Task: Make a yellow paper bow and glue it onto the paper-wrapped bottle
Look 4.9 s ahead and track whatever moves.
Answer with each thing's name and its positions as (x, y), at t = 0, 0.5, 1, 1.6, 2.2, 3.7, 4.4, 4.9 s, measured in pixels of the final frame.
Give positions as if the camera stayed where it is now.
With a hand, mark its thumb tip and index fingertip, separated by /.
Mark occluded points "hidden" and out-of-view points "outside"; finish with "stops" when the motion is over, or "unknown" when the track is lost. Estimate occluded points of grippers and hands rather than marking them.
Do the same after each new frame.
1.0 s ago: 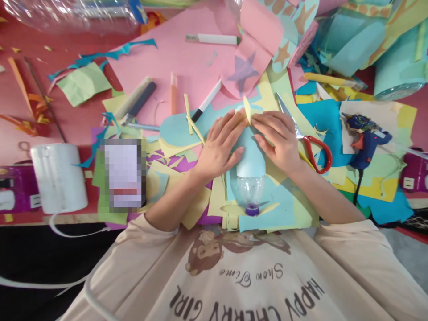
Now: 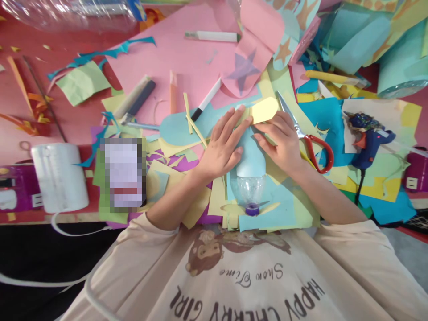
left hand: (243, 153)/(252, 118) (242, 152)/(243, 119) (244, 152)/(243, 116) (243, 151)/(245, 123) (243, 152)/(236, 118) (246, 149)/(237, 113) (243, 152)/(251, 121) (244, 151)/(252, 121)
right hand: (256, 135)/(250, 129) (255, 135)/(250, 121) (257, 135)/(247, 117) (258, 134)/(247, 117) (256, 134)/(252, 125) (257, 134)/(249, 127) (258, 135)/(248, 114) (257, 134)/(247, 114)

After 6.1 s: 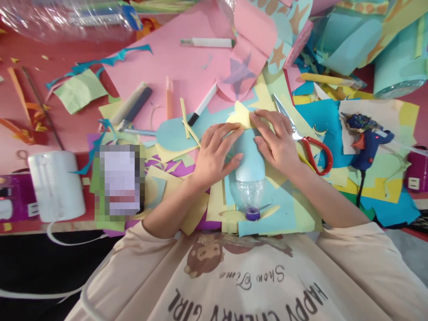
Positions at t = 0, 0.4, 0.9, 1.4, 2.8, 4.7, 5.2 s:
blue paper-wrapped bottle with yellow bow: (249, 162) (249, 161) (256, 122) (232, 64) (231, 59) stops
rounded light blue paper piece: (175, 135) (175, 135) (188, 134) (199, 134) (240, 151) (241, 149) (202, 116)
dark blue hot glue gun: (368, 140) (368, 140) (368, 140) (368, 140) (368, 140) (393, 138) (419, 156)
left hand: (242, 156)/(245, 131) (187, 120)/(179, 122) (190, 125)/(182, 112) (210, 133)/(209, 125) (251, 164)/(255, 161) (236, 144)/(236, 153) (197, 118)/(189, 142)
right hand: (256, 138)/(247, 117) (243, 177)/(242, 151) (261, 149)/(271, 95) (258, 89)/(249, 62) (241, 169)/(243, 163) (368, 160)/(389, 151) (397, 165)/(417, 148)

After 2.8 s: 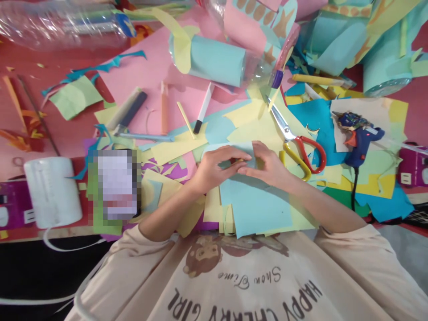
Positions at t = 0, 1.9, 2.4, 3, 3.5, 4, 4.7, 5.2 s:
rounded light blue paper piece: (234, 152) (235, 149) (194, 118) (237, 155) (239, 159) stops
dark blue hot glue gun: (361, 136) (384, 135) (408, 152) (317, 117) (277, 142) (271, 144) (271, 144) (274, 143)
left hand: (246, 164)/(250, 161) (230, 145)/(231, 154) (190, 121)/(184, 144) (235, 141)/(215, 158) (235, 146)/(224, 157) stops
right hand: (236, 170)/(238, 164) (362, 157)/(381, 147) (387, 161)/(405, 143) (292, 136)/(294, 138) (261, 154)/(265, 162) (257, 155)/(265, 166) (256, 157)/(262, 164) (259, 154)/(265, 162)

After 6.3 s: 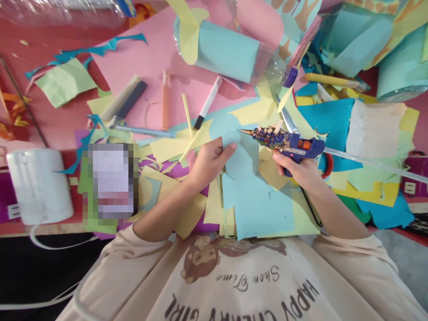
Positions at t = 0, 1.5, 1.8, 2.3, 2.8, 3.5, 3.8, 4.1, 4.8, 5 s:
rounded light blue paper piece: (241, 155) (239, 151) (238, 151) (238, 150) (238, 150) (239, 151) (248, 171) (247, 168) stops
dark blue hot glue gun: (293, 144) (300, 138) (303, 137) (305, 136) (304, 136) (379, 128) (380, 145) (374, 149) stops
left hand: (241, 144)/(230, 155) (234, 141)/(222, 153) (234, 139)/(220, 152) (231, 138)/(225, 149) (234, 137)/(222, 151) (231, 137)/(218, 154) (243, 156)/(222, 168) (242, 151)/(221, 165) stops
right hand: (271, 155)/(280, 166) (278, 149)/(282, 156) (280, 148)/(284, 156) (282, 146)/(289, 157) (282, 146)/(287, 155) (358, 142)/(366, 143) (364, 154)/(377, 168) (366, 147)/(362, 147) (260, 152)/(273, 164) (262, 152)/(271, 165)

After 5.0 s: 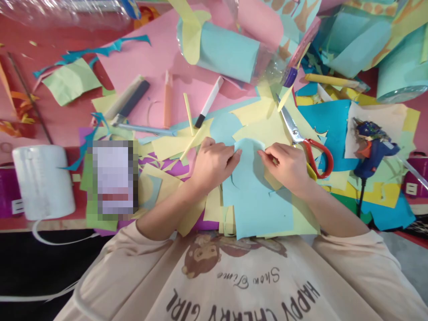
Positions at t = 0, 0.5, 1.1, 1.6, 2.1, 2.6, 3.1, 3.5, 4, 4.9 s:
rounded light blue paper piece: (248, 164) (246, 172) stops
thin yellow paper strip: (191, 144) (189, 137) (227, 144) (246, 143) (246, 147) stops
left hand: (240, 150)/(222, 165) (193, 133)/(186, 140) (221, 145)/(219, 146) (233, 145)/(236, 146) (227, 146)/(230, 149) (226, 149)/(226, 152) stops
right hand: (261, 152)/(271, 164) (257, 159)/(274, 168) (265, 150)/(262, 147) (269, 145)/(266, 146) (266, 149)/(262, 150) (264, 150)/(262, 153) (263, 151)/(264, 154) (264, 150)/(267, 155) (264, 149)/(268, 153) (264, 149)/(264, 150)

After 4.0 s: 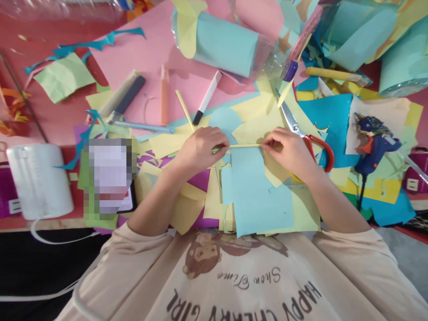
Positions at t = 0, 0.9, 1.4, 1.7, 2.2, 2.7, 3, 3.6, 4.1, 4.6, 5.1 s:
rounded light blue paper piece: (247, 170) (248, 170) (246, 167) (242, 160) (248, 168) (242, 169) (242, 169) (245, 169) (242, 170) (243, 174) (245, 174)
thin yellow paper strip: (244, 145) (245, 144) (244, 140) (238, 133) (246, 150) (242, 156) (242, 157) (247, 151) stops
left hand: (223, 145)/(225, 152) (224, 145)/(225, 149) (224, 139)/(223, 143) (218, 133)/(218, 136) (230, 150)/(231, 145) (246, 159)/(245, 157) (247, 159)/(244, 157) (241, 154)/(242, 149) (243, 156)/(246, 141) (245, 158)/(247, 151) (244, 159)/(250, 150)
right hand: (264, 146)/(268, 150) (264, 145)/(264, 146) (267, 147)/(267, 147) (279, 135)/(281, 139) (255, 153)/(260, 153) (251, 161)/(253, 161) (250, 161)/(253, 162) (254, 158)/(256, 152) (256, 155)/(258, 155) stops

